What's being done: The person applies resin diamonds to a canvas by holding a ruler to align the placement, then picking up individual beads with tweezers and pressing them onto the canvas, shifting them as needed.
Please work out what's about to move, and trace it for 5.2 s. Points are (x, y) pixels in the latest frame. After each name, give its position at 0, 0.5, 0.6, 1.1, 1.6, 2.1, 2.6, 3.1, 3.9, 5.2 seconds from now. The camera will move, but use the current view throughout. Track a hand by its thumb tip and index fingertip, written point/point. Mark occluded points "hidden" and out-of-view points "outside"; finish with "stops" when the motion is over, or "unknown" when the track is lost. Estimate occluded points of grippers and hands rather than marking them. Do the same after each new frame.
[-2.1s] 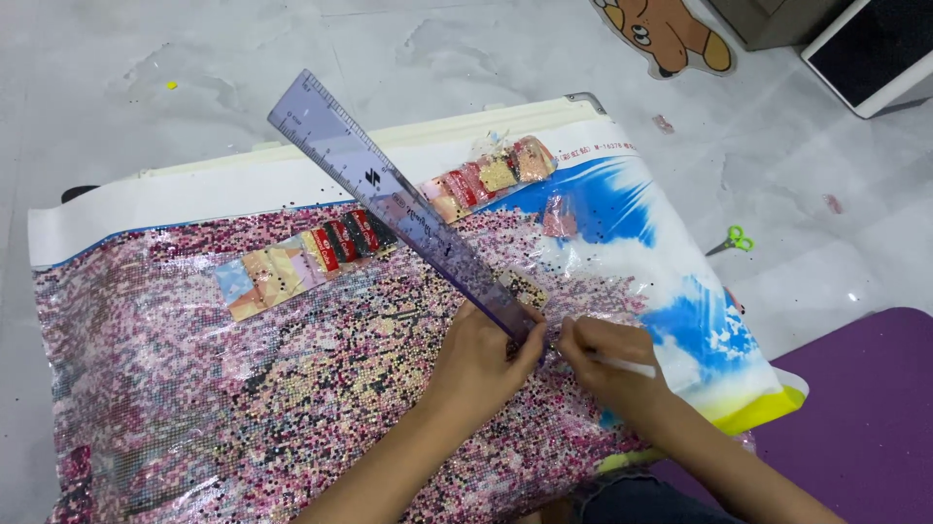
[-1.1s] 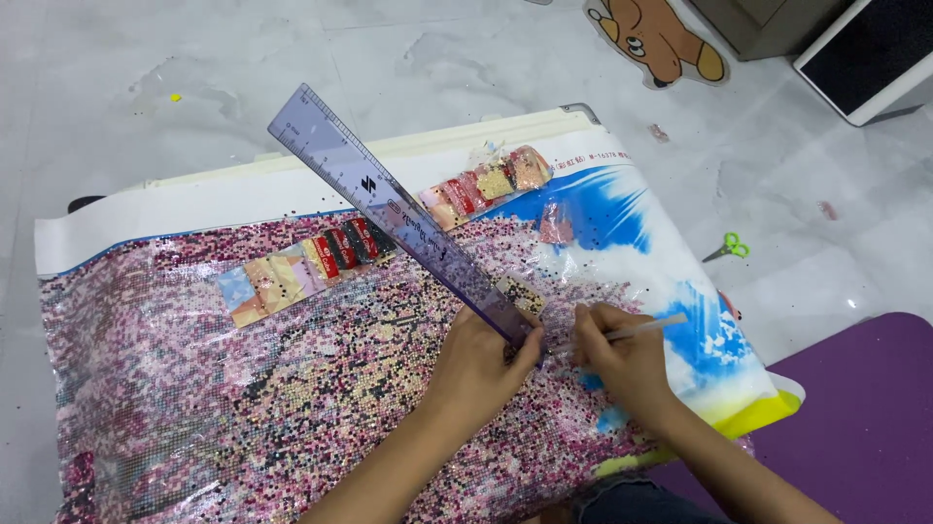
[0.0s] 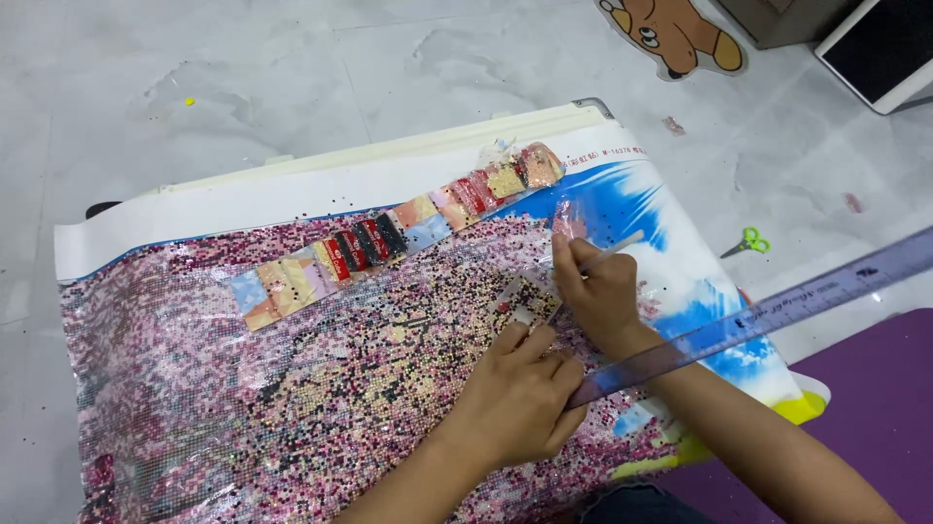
translucent purple ruler: (758, 320) (455, 158) (413, 157) (333, 200) (356, 188) (371, 181) (370, 183) stops
thin white applicator pen: (602, 256) (587, 268) (584, 280) (592, 275) (589, 273) (580, 283) (609, 247) (581, 275) (590, 266) (578, 272)
left hand: (587, 402)/(568, 376) (512, 310)/(520, 329) (498, 300)/(510, 322) (507, 296)/(507, 293) (504, 304)/(508, 300) stops
right hand: (556, 245)/(574, 285) (537, 257)/(554, 293) (530, 274)/(559, 307) (540, 260)/(548, 302) (544, 256)/(558, 298) (532, 267)/(549, 305) (562, 234)/(551, 286) (537, 260)/(552, 301) (545, 253)/(552, 299) (535, 261)/(544, 301)

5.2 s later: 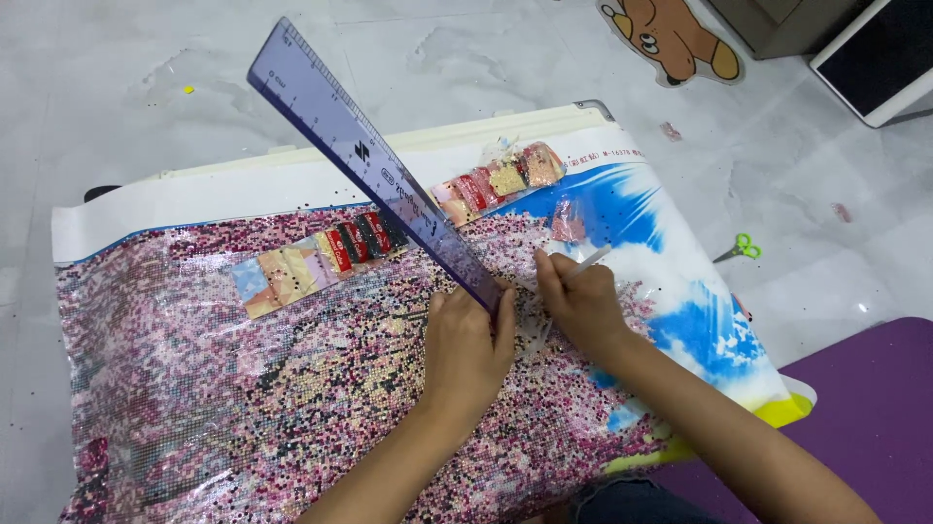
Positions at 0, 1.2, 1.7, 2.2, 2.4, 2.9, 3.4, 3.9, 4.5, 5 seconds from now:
translucent purple ruler: (383, 179) (352, 217) (339, 194) (348, 188) (347, 191) (354, 191) (325, 199) (335, 174) (340, 174) (342, 204)
thin white applicator pen: (579, 269) (590, 257) (590, 256) (580, 273) (588, 271) (557, 289) (613, 240) (581, 298) (574, 300) (652, 283)
left hand: (511, 295)/(513, 295) (534, 309)/(532, 301) (515, 299)/(518, 299) (509, 296)/(513, 295) (510, 296)/(513, 296) (511, 297)/(514, 297) (510, 293)/(512, 292) (502, 292)/(507, 297) (502, 294)/(507, 298) (535, 313)/(533, 321)
right hand: (537, 257)/(544, 297) (543, 260)/(549, 307) (544, 262)/(549, 312) (531, 267)/(542, 307) (545, 257)/(550, 303) (522, 275)/(538, 308) (586, 224)/(564, 269) (534, 283)/(545, 322) (525, 289)/(543, 328) (610, 260)/(590, 304)

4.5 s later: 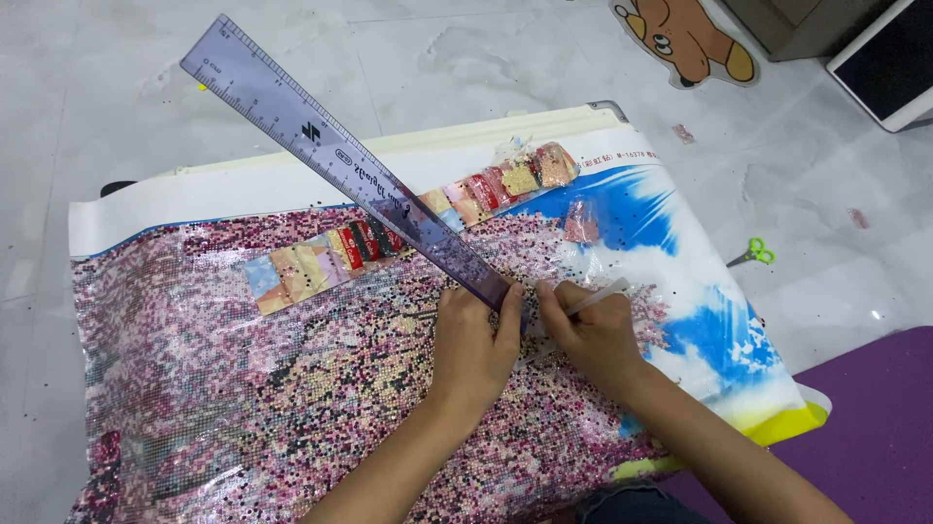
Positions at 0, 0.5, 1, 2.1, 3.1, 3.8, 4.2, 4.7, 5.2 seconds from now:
translucent purple ruler: (354, 170) (356, 201) (422, 220) (330, 218) (367, 163) (384, 157) (380, 162) (383, 166) (370, 170)
thin white applicator pen: (588, 301) (669, 285) (657, 319) (662, 328) (585, 300) (586, 300) (601, 286) (575, 306) (606, 287)
left hand: (515, 294)/(520, 298) (548, 313)/(546, 322) (566, 347)/(560, 338) (534, 305)/(534, 309) (516, 295)/(519, 306) (514, 295)/(517, 315) stops
right hand: (538, 289)/(556, 329) (626, 262)/(604, 305) (605, 297)/(600, 344) (600, 304)/(602, 356) (537, 287)/(553, 327) (541, 284)/(556, 327) (552, 266)/(561, 316) (529, 285)/(546, 323) (554, 269)/(556, 313)

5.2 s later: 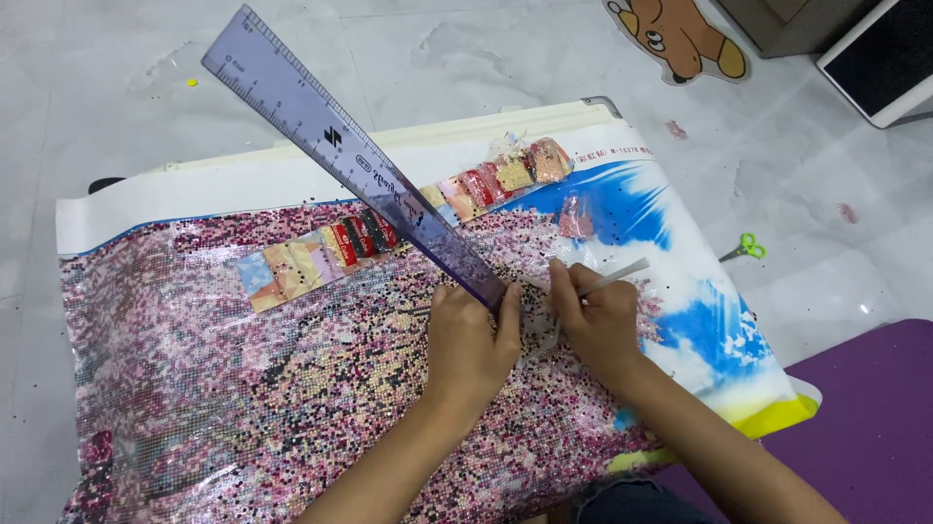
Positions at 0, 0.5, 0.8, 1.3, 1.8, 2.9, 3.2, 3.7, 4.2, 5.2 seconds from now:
translucent purple ruler: (363, 166) (367, 163) (367, 165) (366, 168) (310, 191) (334, 196) (328, 198) (325, 196) (398, 191) (503, 195)
thin white applicator pen: (601, 282) (587, 287) (586, 287) (581, 287) (622, 269) (657, 324) (645, 320) (625, 309) (605, 303) (565, 292)
small clear bead tray: (534, 319) (534, 319) (534, 319) (534, 319) (535, 319) (535, 324) (533, 325) (538, 323) (560, 267) (560, 267)
left hand: (514, 292)/(518, 312) (515, 292)/(515, 315) (514, 293)/(513, 311) (517, 291)/(520, 309) (508, 282)/(513, 298) (525, 296)/(527, 303) (520, 292)/(521, 300) (518, 291)/(520, 299) (476, 261)/(493, 268) (497, 280)/(487, 298)
right hand: (549, 265)/(551, 309) (541, 267)/(552, 314) (540, 270)/(554, 313) (537, 272)/(555, 314) (568, 251)/(562, 303) (601, 300)/(595, 342) (594, 302)/(594, 344) (582, 303)/(596, 337) (603, 283)/(578, 274) (534, 327)/(507, 269)

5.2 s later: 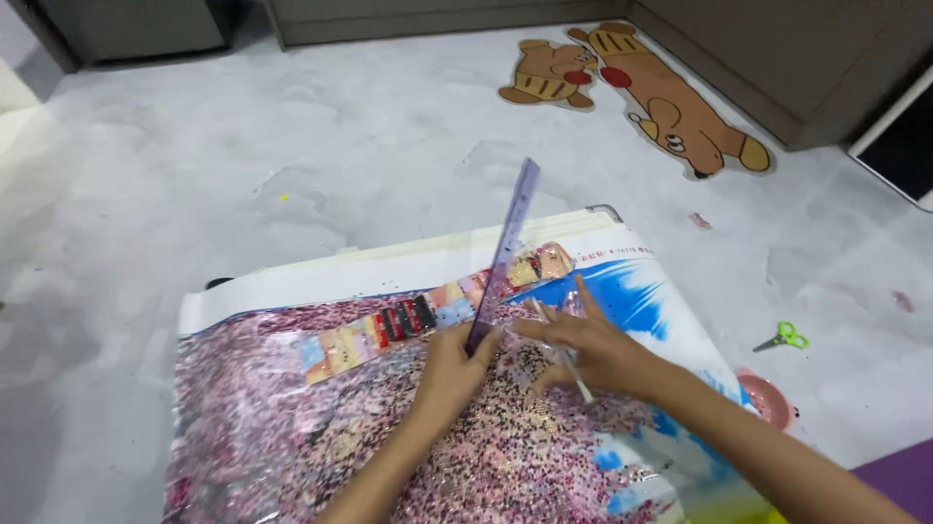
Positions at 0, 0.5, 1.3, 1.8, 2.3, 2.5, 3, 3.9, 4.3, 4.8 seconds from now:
translucent purple ruler: (504, 259) (476, 214) (497, 257) (497, 251) (498, 252) (498, 255) (501, 249) (499, 251) (508, 245) (491, 249)
thin white applicator pen: (563, 352) (543, 361) (660, 361) (615, 375) (621, 366) (613, 349) (576, 351) (614, 353) (607, 346) (624, 343)
left hand: (501, 338)/(492, 355) (495, 322)/(507, 324) (520, 325)/(527, 331) (523, 333)/(531, 334) (525, 340)/(531, 339) (526, 343)/(528, 345) (528, 345)/(534, 340) (524, 349)/(538, 346) (531, 357)/(545, 354) (526, 335)/(525, 333)
right hand: (535, 386)/(508, 331) (506, 355)/(512, 347) (579, 347)/(559, 321) (589, 338)/(556, 341) (587, 330)/(557, 337) (588, 322)/(555, 336) (568, 326)/(547, 338) (594, 320)/(556, 341) (594, 317)/(564, 340) (566, 321)/(551, 312)

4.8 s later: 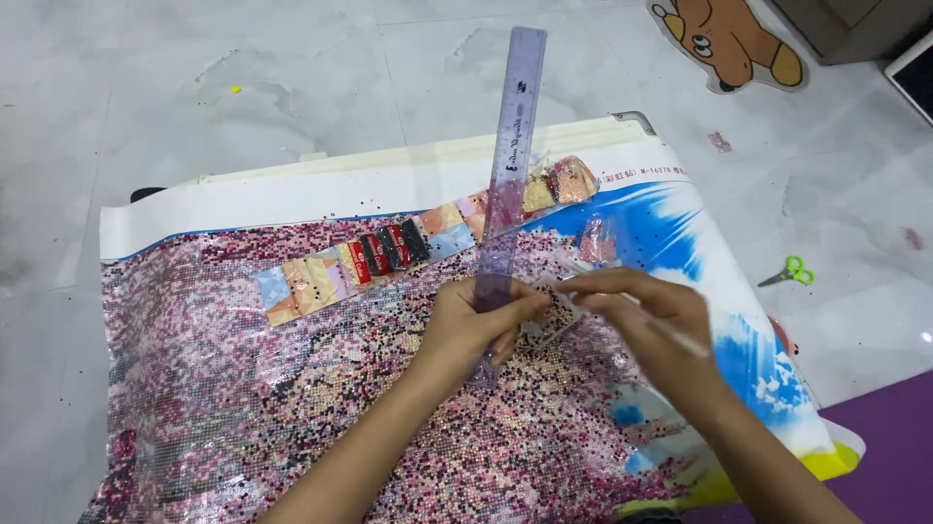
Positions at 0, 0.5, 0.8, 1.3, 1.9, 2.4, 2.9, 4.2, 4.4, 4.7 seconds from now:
translucent purple ruler: (506, 204) (482, 177) (374, 184) (318, 186) (329, 187) (415, 178) (440, 166) (473, 184) stops
thin white applicator pen: (649, 320) (633, 309) (627, 293) (602, 274) (588, 291) (631, 288) (661, 329) (634, 353) (657, 327) (639, 341)
left hand: (537, 303)/(536, 301) (498, 275)/(522, 283) (463, 276)/(488, 273) (472, 278)/(487, 266) (478, 279)/(495, 273) (564, 330)/(547, 294) (557, 340)/(557, 312) (572, 359)/(568, 344) (573, 363)/(568, 346) (572, 361)/(567, 352)
right hand: (585, 291)/(568, 279) (566, 288)/(564, 278) (576, 265)/(563, 253) (567, 264)/(547, 304) (555, 270)/(547, 309) (662, 244)/(617, 276) (622, 299)/(591, 346) (589, 334)/(604, 368) (613, 312)/(590, 362) (592, 334)/(583, 358)

